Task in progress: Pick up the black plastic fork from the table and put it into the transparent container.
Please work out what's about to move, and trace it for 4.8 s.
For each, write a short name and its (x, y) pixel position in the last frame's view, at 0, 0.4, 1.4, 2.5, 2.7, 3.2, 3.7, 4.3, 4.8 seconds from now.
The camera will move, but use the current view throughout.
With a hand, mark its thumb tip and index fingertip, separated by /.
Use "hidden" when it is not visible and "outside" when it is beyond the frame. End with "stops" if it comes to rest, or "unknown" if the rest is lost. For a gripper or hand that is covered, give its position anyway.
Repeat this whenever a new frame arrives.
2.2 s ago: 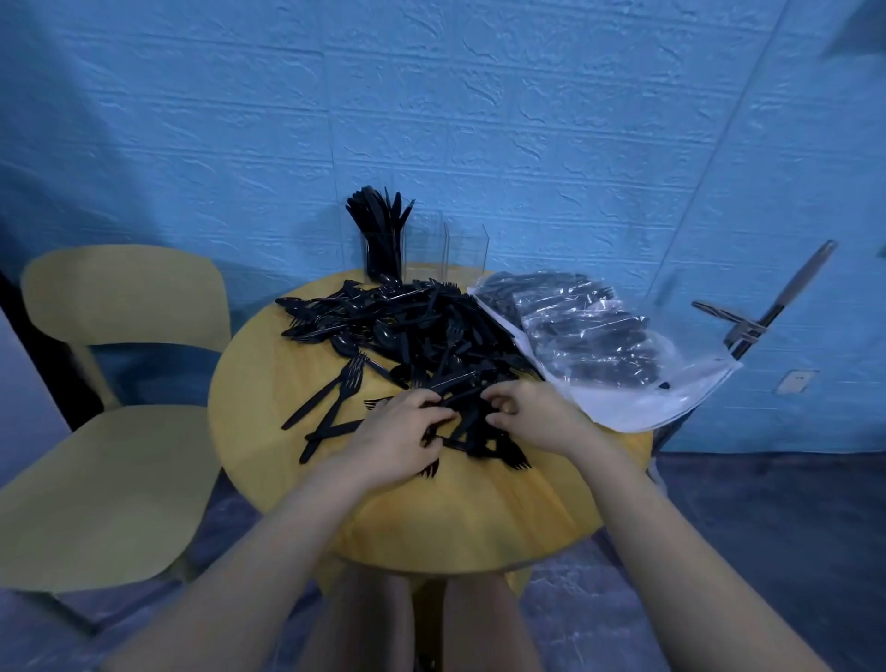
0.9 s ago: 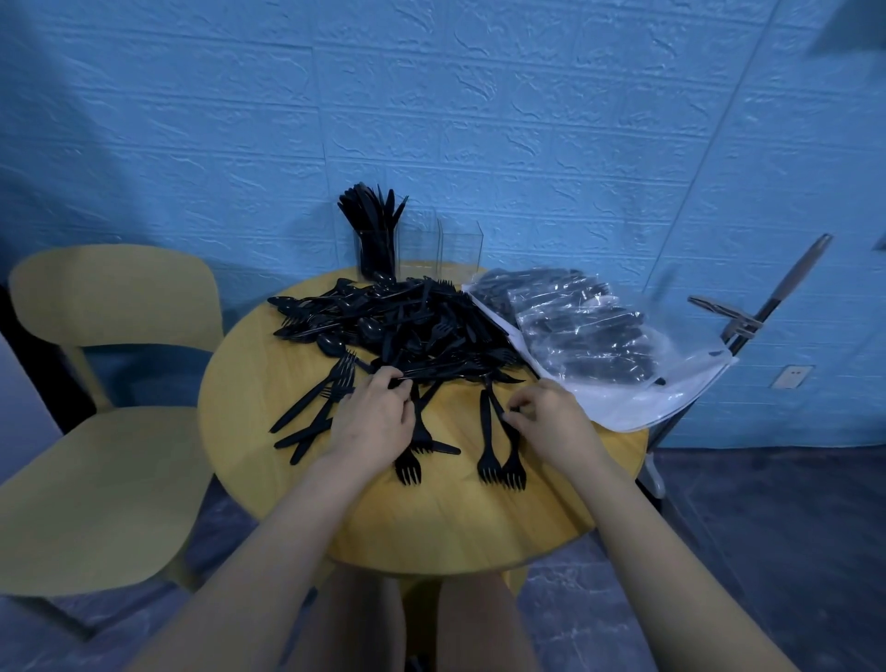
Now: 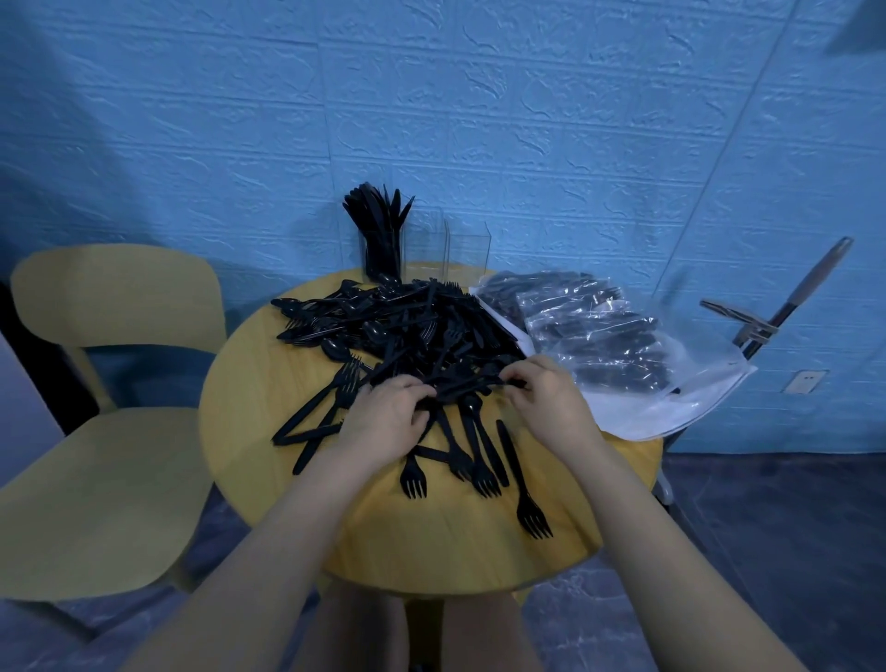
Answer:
bunch of black plastic knives: hidden hidden hidden (463, 288) (474, 269) (384, 312) (373, 352) (377, 365) (395, 367)
left hand: (429, 406)/(435, 383) (429, 397)/(445, 378) (396, 372)/(389, 332) (397, 362)/(396, 329) (400, 357)/(407, 331) (389, 327)/(392, 306) (366, 343)/(370, 331) (373, 355)/(374, 341) (396, 356)/(396, 338)
right hand: (507, 384)/(501, 375) (470, 368)/(462, 352) (446, 362)/(455, 349) (488, 298)/(484, 296) (486, 292)/(485, 291) (395, 344)/(394, 338) (459, 347)/(450, 349) (447, 328)/(443, 322) (512, 276)/(510, 276)

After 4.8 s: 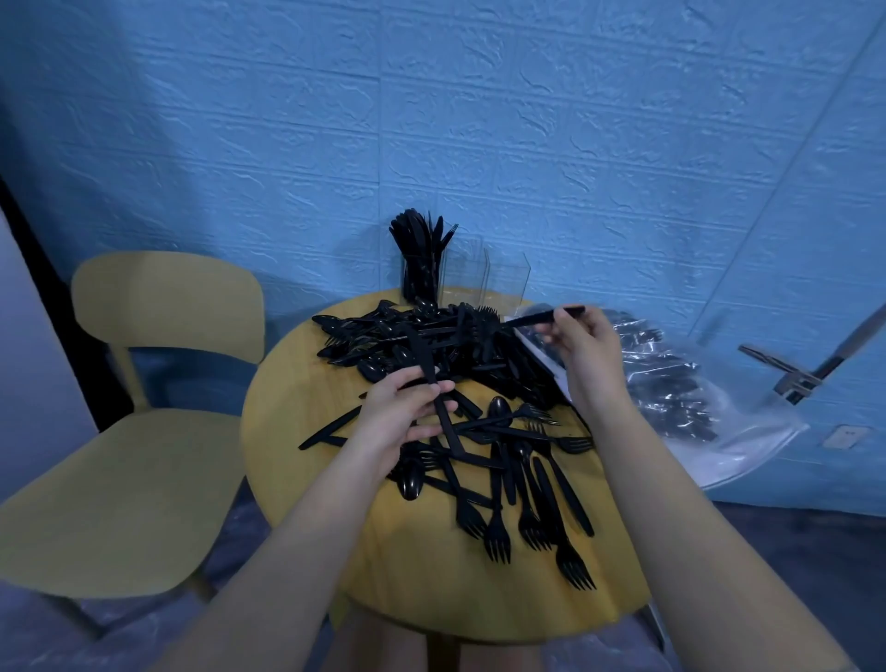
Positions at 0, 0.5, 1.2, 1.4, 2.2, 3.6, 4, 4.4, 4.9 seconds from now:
bunch of black plastic knives: (436, 395) (428, 406) (406, 423) (405, 422) (418, 425) (425, 426) (425, 433) (403, 406) (409, 394)
black plastic knife: (529, 320) (526, 376) hidden hidden hidden hidden hidden hidden hidden
left hand: (439, 385)/(438, 366) (430, 395)/(429, 378) (410, 413)/(406, 398) (411, 415)/(407, 399) (421, 416)/(419, 398) (435, 424)/(445, 417) (416, 419)/(430, 409) (410, 404)/(415, 391) (408, 385)/(416, 373)
right hand: (559, 314)/(557, 314) (547, 381)/(545, 375) (458, 397)/(470, 387) (466, 406)/(473, 393) (553, 372)/(548, 370) (472, 477)/(466, 449) (459, 485)/(452, 451) (495, 413)/(492, 405) (500, 403)/(495, 389)

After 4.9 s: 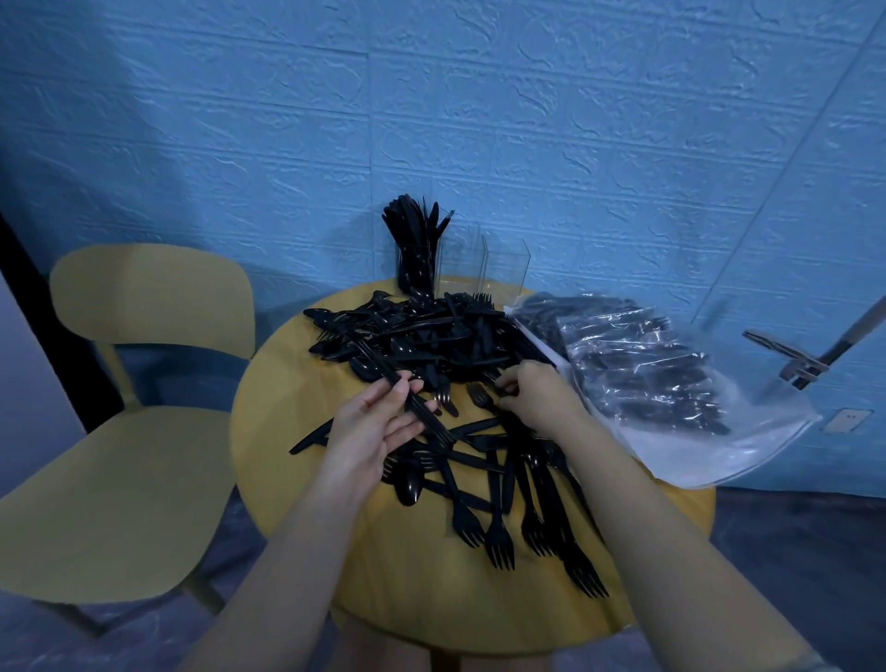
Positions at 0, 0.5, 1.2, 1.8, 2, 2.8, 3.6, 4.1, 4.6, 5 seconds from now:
bunch of black plastic knives: (406, 392) (424, 390) (416, 396) (417, 402) (423, 401) (440, 418) (421, 415) (431, 414) (426, 419) (404, 434)
black plastic knife: hidden hidden hidden (502, 374) (528, 369) hidden hidden hidden hidden hidden
black plastic knife: hidden hidden hidden hidden hidden hidden hidden (508, 375) (453, 405) hidden
left hand: (404, 383)/(412, 370) (424, 380)/(431, 369) (419, 385)/(427, 374) (421, 390)/(428, 378) (429, 395)/(436, 383) (443, 408)/(434, 395) (423, 406)/(427, 396) (435, 407)/(438, 399) (428, 406)/(424, 397) (406, 425)/(403, 414)
right hand: (501, 398)/(495, 383) (516, 388)/(517, 367) (489, 380)/(499, 360) (521, 374)/(523, 376) (552, 371)/(549, 376) (470, 438)/(464, 420) (498, 393)/(511, 393) (549, 379)/(540, 377) (471, 409)/(465, 401) (440, 434)/(432, 427)

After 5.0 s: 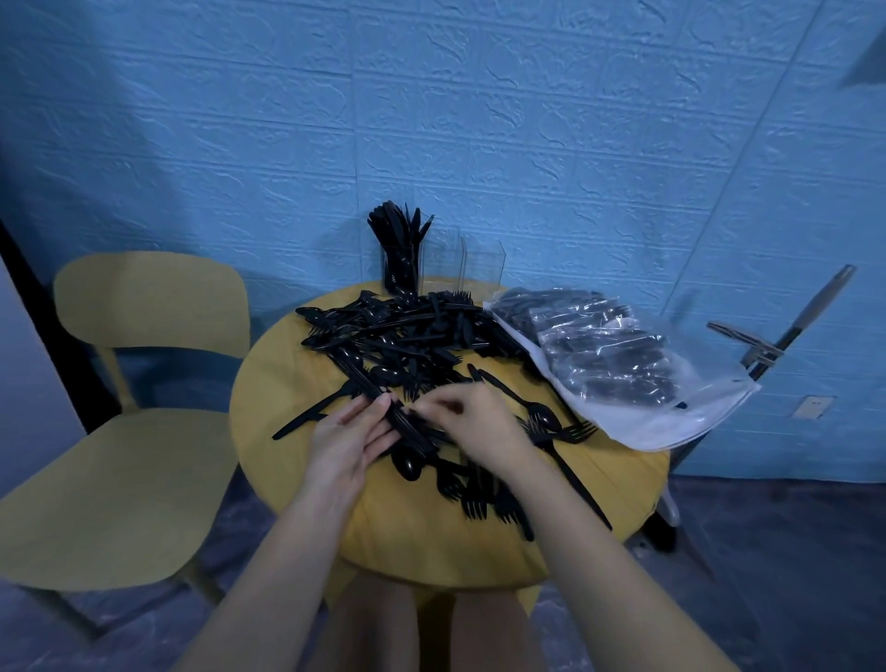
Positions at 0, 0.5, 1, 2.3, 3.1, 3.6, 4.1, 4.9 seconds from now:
bunch of black plastic knives: (388, 407) (389, 400) (390, 402) (388, 402) (353, 363) (362, 340) stops
pile of black plastic cutlery: (426, 355) (430, 361) (431, 363) (433, 365) (425, 378) stops
left hand: (390, 399)/(387, 391) (396, 398)/(399, 387) (397, 400)/(400, 388) (393, 398)/(394, 389) (358, 357)/(361, 351) (367, 336)/(372, 329) stops
right hand: (420, 405)/(413, 400) (467, 378)/(483, 375) (477, 372)/(491, 373) (496, 373)/(507, 370) (431, 350)/(422, 337) (444, 347)/(450, 349) (398, 342)/(412, 342) (424, 346)/(411, 347)

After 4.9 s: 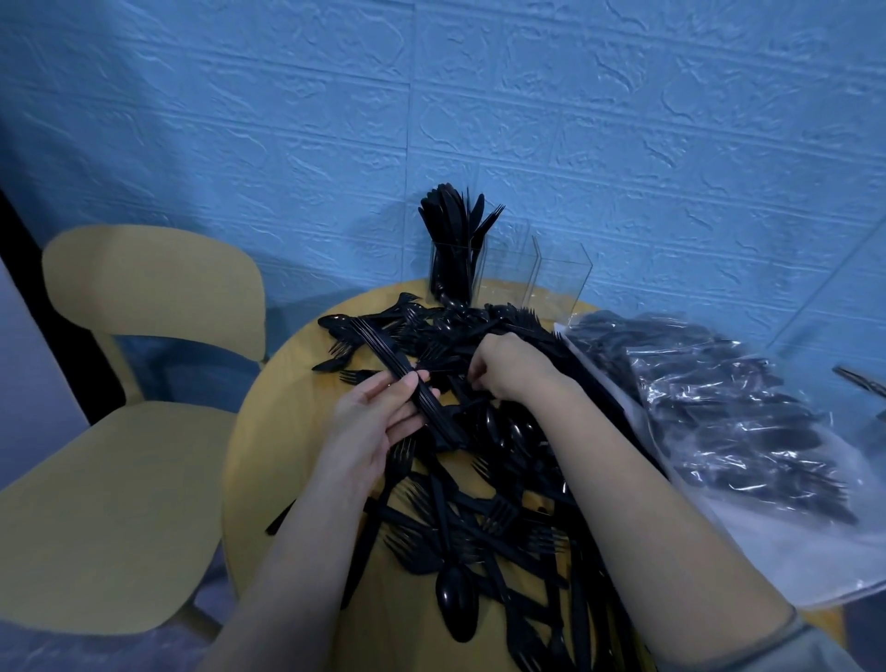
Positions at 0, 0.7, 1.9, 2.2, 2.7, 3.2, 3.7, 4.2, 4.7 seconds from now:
bunch of black plastic knives: (410, 381) (408, 381) (395, 375) (396, 376) (408, 377) (413, 377) (414, 383) (417, 395) (422, 402)
few crossed black plastic utensils: hidden hidden hidden hidden hidden (513, 348) (566, 323) (577, 374) (589, 439)
pile of black plastic cutlery: (485, 430) (484, 431) (487, 432) (490, 437) (490, 433) (491, 438) (508, 454) stops
left hand: (415, 377)/(422, 367) (414, 377)/(417, 367) (401, 369)/(406, 361) (401, 370)/(405, 360) (414, 374)/(419, 365) (419, 373)/(425, 364) (416, 379)/(423, 367) (422, 389)/(429, 378) (426, 399)/(432, 387)
right hand: (481, 383)/(464, 383) (475, 383)/(469, 372) (514, 337)/(509, 322) (523, 388)/(521, 378) (497, 384)/(496, 330) (503, 347)/(512, 346) (556, 311)/(550, 315) (578, 384)/(563, 367) (592, 424)/(594, 424)

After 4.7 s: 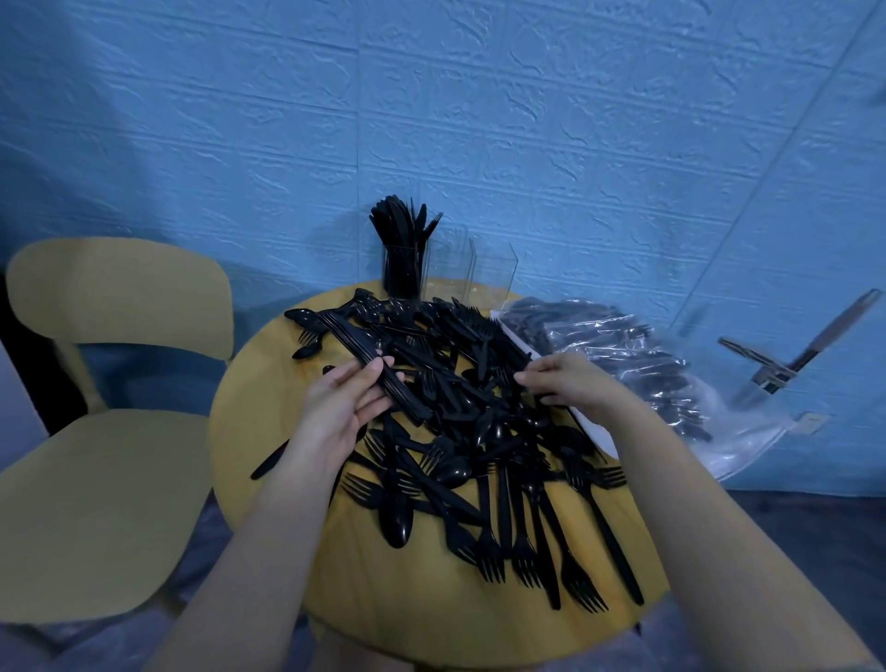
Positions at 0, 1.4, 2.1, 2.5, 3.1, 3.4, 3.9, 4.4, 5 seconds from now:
bunch of black plastic knives: (377, 366) (392, 331) (392, 333) (390, 335) (391, 335) (391, 337) (393, 334) (397, 333) (404, 328)
black plastic knife: hidden hidden (473, 315) (473, 315) (473, 315) (473, 315) (473, 315) (473, 320) (425, 277)
handful of black plastic spoons and forks: hidden (470, 339) (491, 304) (495, 276) (511, 302) (484, 391) (497, 411) stops
left hand: (379, 362)/(384, 354) (395, 326)/(399, 318) (396, 326)/(399, 318) (391, 330)/(396, 320) (391, 330)/(395, 322) (394, 332)/(399, 324) (396, 330)/(400, 322) (398, 329)/(402, 319) (410, 326)/(415, 314)
right hand: (514, 378)/(516, 378) (445, 327)/(471, 297) (472, 292)/(476, 288) (485, 248)/(486, 245) (512, 272)/(509, 268) (465, 358)/(463, 354) (495, 312)/(490, 310) (480, 325)/(486, 317) (427, 288)/(428, 285)

